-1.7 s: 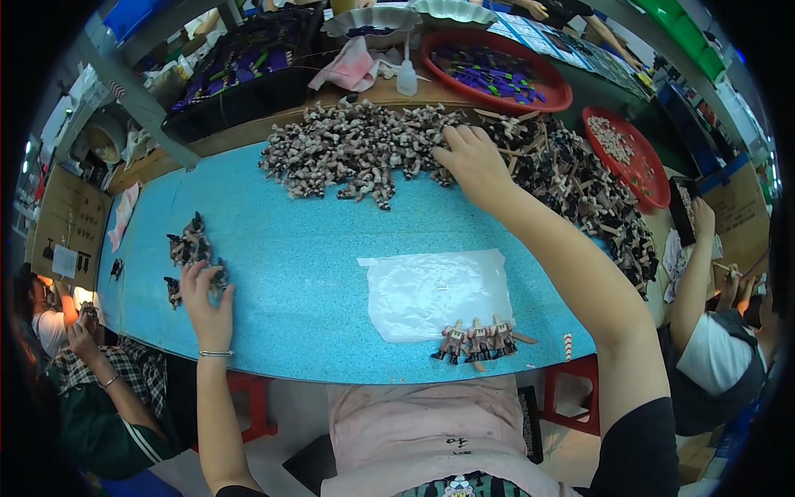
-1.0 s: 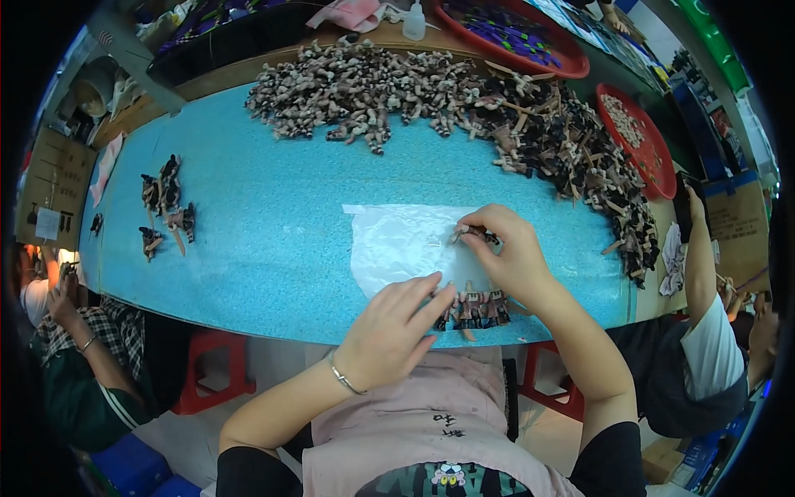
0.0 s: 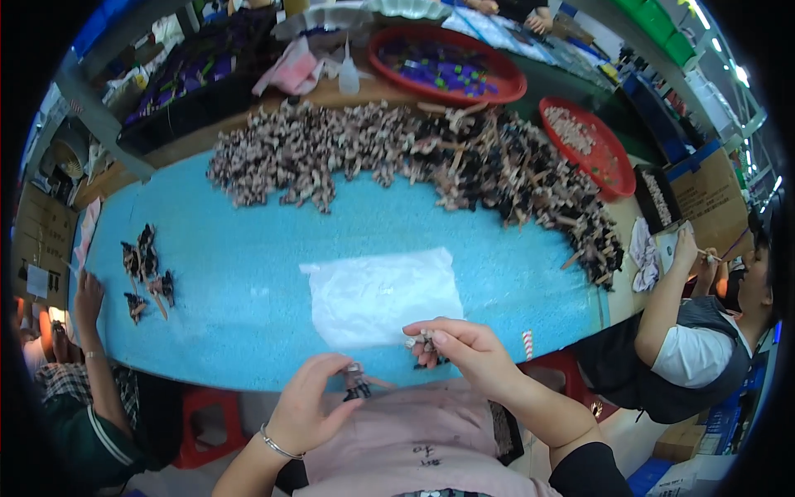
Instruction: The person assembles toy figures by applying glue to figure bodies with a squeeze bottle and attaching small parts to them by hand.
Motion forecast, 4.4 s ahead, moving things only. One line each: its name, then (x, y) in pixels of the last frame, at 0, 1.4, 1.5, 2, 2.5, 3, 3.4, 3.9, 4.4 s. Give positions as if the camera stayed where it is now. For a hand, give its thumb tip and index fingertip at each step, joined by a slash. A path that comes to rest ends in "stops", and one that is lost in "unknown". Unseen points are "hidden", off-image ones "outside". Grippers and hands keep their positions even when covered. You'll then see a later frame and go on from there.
brown toy figure body with sword: (355, 380) (380, 406) (380, 406) (389, 400) (391, 413) (395, 397) (391, 400) (387, 396) (244, 305)
small striped toy figure part: (422, 342) (391, 403) (392, 403) (387, 389) (384, 412) (385, 401) (390, 412) (388, 407) (244, 310)
left hand: (357, 402)/(350, 359) (380, 406)/(385, 387) (379, 404)/(384, 390) (365, 405)/(362, 388) (384, 417)/(386, 403) (390, 414)/(374, 373) (398, 432)/(399, 396) (401, 425)/(394, 389) (256, 326)/(243, 302)
right hand: (432, 336)/(406, 333) (403, 411)/(392, 394) (403, 410)/(392, 392) (416, 397)/(406, 397) (404, 415)/(407, 420) (401, 419)/(400, 396) (403, 417)/(391, 378) (400, 407)/(388, 380) (398, 249)/(389, 236)

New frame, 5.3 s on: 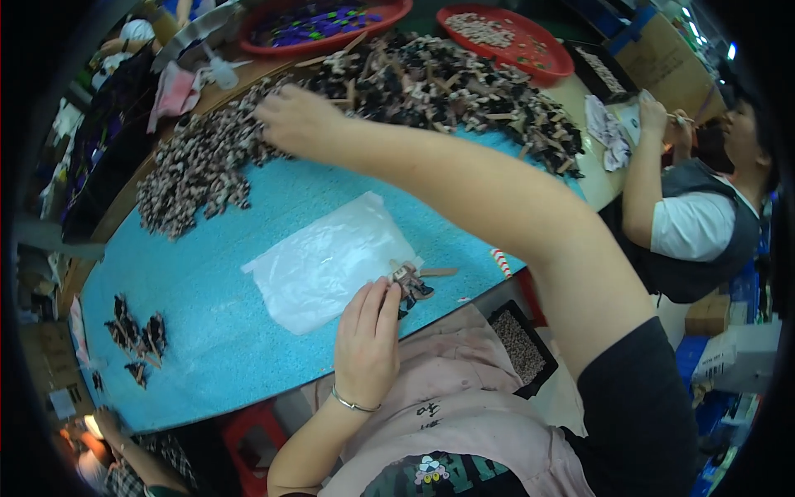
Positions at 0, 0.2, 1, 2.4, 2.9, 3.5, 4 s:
brown toy figure body with sword: (377, 322) (376, 327) (345, 337) (346, 372) stops
small striped toy figure part: hidden (293, 122) (354, 239) (373, 376) (376, 375) (352, 370) (353, 372)
left hand: (392, 325)/(391, 288) (374, 341)/(371, 306) (361, 361)/(341, 319) (373, 391)/(348, 348) (361, 380)/(357, 366) (342, 385)/(332, 370) (360, 378)/(342, 356)
right hand: (279, 137)/(276, 133) (292, 134)/(292, 123) (352, 245)/(345, 236) (386, 381)/(366, 364) (381, 383)/(367, 368) (374, 368)/(377, 378) (372, 378)/(375, 370)

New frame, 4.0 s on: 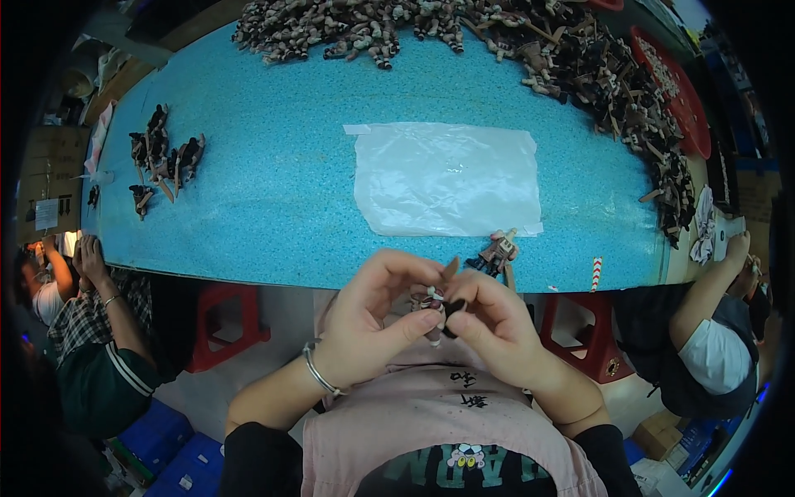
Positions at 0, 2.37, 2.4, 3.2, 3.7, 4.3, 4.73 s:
brown toy figure body with sword: (497, 252) (497, 252) (497, 252) (493, 258) (487, 271) (493, 271) (458, 285)
small striped toy figure part: hidden hidden hidden (499, 118) (510, 144) (486, 165) (513, 200)
left hand: (436, 317)/(429, 282) (268, 222)/(266, 181) (297, 234)/(298, 192) (472, 285)/(504, 238) (468, 294)/(490, 247) (478, 300)/(497, 251) (456, 314)/(461, 252)
right hand: (446, 323)/(450, 314) (453, 45)/(457, 23) (453, 44)/(457, 22) (499, 126)/(485, 107) (506, 151)/(507, 137) (475, 169)/(476, 158) (516, 192)/(496, 192)

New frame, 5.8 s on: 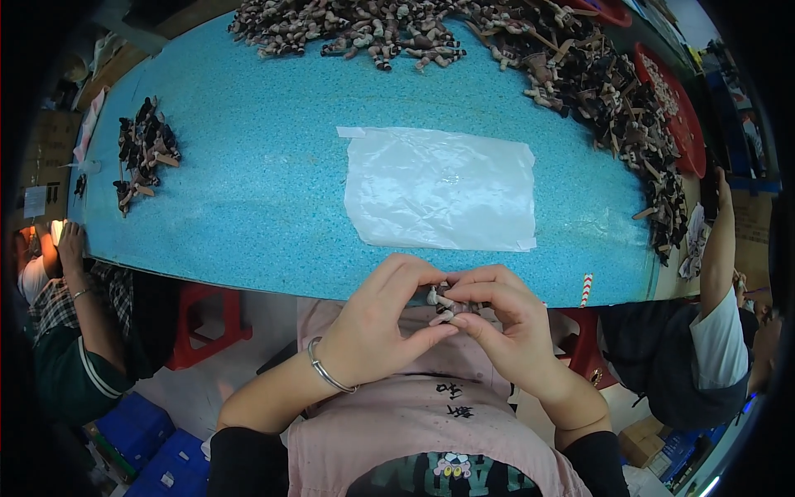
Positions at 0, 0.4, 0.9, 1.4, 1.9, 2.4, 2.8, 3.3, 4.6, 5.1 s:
brown toy figure body with sword: (440, 299) (441, 301) (441, 304) (440, 308) (440, 308) (439, 291) (443, 322) (441, 334) (438, 314) (419, 278)
small striped toy figure part: (457, 311) (459, 308) (458, 310) (456, 314) (456, 306) (439, 280) (441, 311) (435, 326) (438, 328) (413, 293)
left hand: (446, 327)/(443, 279) (446, 328)/(441, 280) (445, 334)/(440, 282) (444, 338)/(439, 284) (428, 312)/(433, 284) (416, 306)/(416, 279) (418, 322)/(420, 296) (437, 328)/(441, 312) (455, 348)/(453, 302) (426, 310)/(418, 272)
right hand: (457, 319)/(451, 295) (458, 317)/(449, 293) (457, 321)/(448, 297) (456, 328)/(446, 303) (453, 320)/(447, 295) (493, 298)/(515, 255) (473, 317)/(462, 337) (455, 333)/(461, 339) (451, 327)/(449, 288) (462, 294)/(469, 253)

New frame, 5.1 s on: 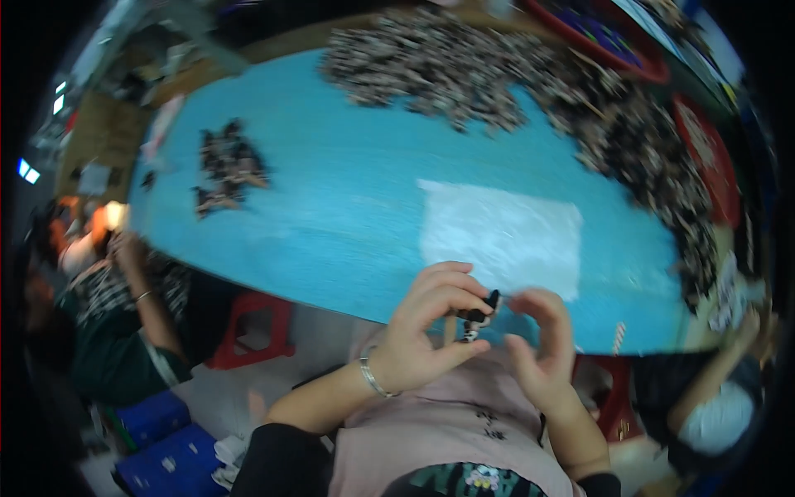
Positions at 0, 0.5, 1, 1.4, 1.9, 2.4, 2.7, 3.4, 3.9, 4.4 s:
brown toy figure body with sword: (477, 316) (247, 175) hidden hidden hidden hidden hidden hidden hidden hidden
brown toy figure body with sword: hidden hidden hidden hidden hidden hidden hidden (546, 335) (501, 318) (490, 312)
brown toy figure body with sword: hidden hidden hidden hidden hidden hidden hidden hidden (581, 297) (515, 316)
brown toy figure body with sword: hidden hidden hidden hidden (668, 261) (640, 253) (637, 246) stops
left hand: (480, 343)/(478, 310) (271, 181)/(252, 167) (236, 152)/(216, 132) (316, 143)/(314, 101) (585, 283)/(624, 269) (589, 279)/(627, 251) (582, 302)/(618, 274) (527, 339)/(560, 309) (500, 343)/(520, 296) (488, 339)/(496, 293)
right hand: (511, 333)/(522, 298) (499, 325)/(494, 323) (472, 338)/(465, 321) (700, 294)/(711, 289) (630, 287)/(657, 267) (601, 291)/(639, 259) (614, 284)/(638, 261) (619, 278)/(619, 254) (581, 322)/(597, 304) (526, 343)/(545, 327)

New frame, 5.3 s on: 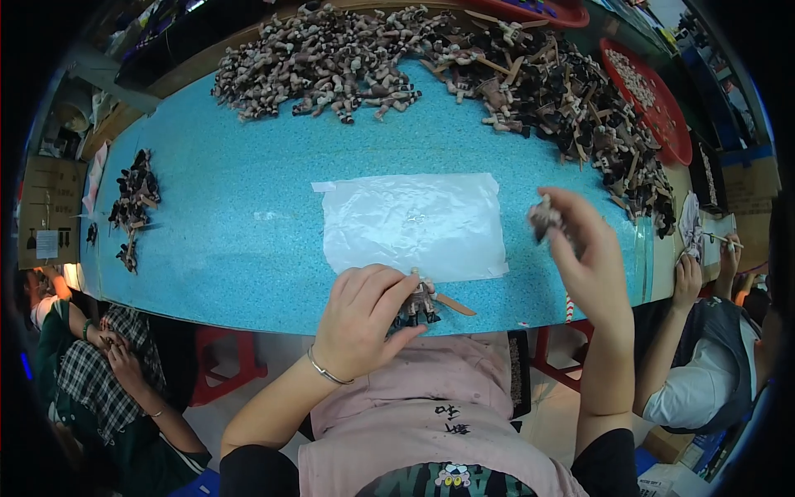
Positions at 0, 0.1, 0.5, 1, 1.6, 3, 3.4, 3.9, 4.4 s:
brown toy figure body with sword: (420, 302) (420, 301) (426, 302) (436, 307) stops
brown toy figure body with sword: (547, 220) (502, 269) (453, 306) (451, 305) (453, 311) hidden hidden hidden (529, 308)
brown toy figure body with sword: (588, 239) (588, 239) (588, 239) (554, 263) (495, 301) stops
brown toy figure body with sword: hidden hidden hidden hidden hidden hidden hidden (594, 230) (571, 250)
left hand: (417, 329)/(419, 279) (418, 331)/(418, 281) (414, 332)/(420, 281) (432, 347)/(433, 277) (443, 331)/(459, 281) (468, 329)/(484, 276) (501, 332)/(525, 283) (506, 319)/(529, 284) outside
right hand: (549, 235)/(543, 198) (516, 270)/(504, 234) (464, 301)/(461, 278) (555, 272)/(561, 243) (502, 326)/(518, 296) (568, 287)/(573, 263) (601, 190)/(621, 172) (588, 240)/(605, 235) (584, 282)/(591, 240)

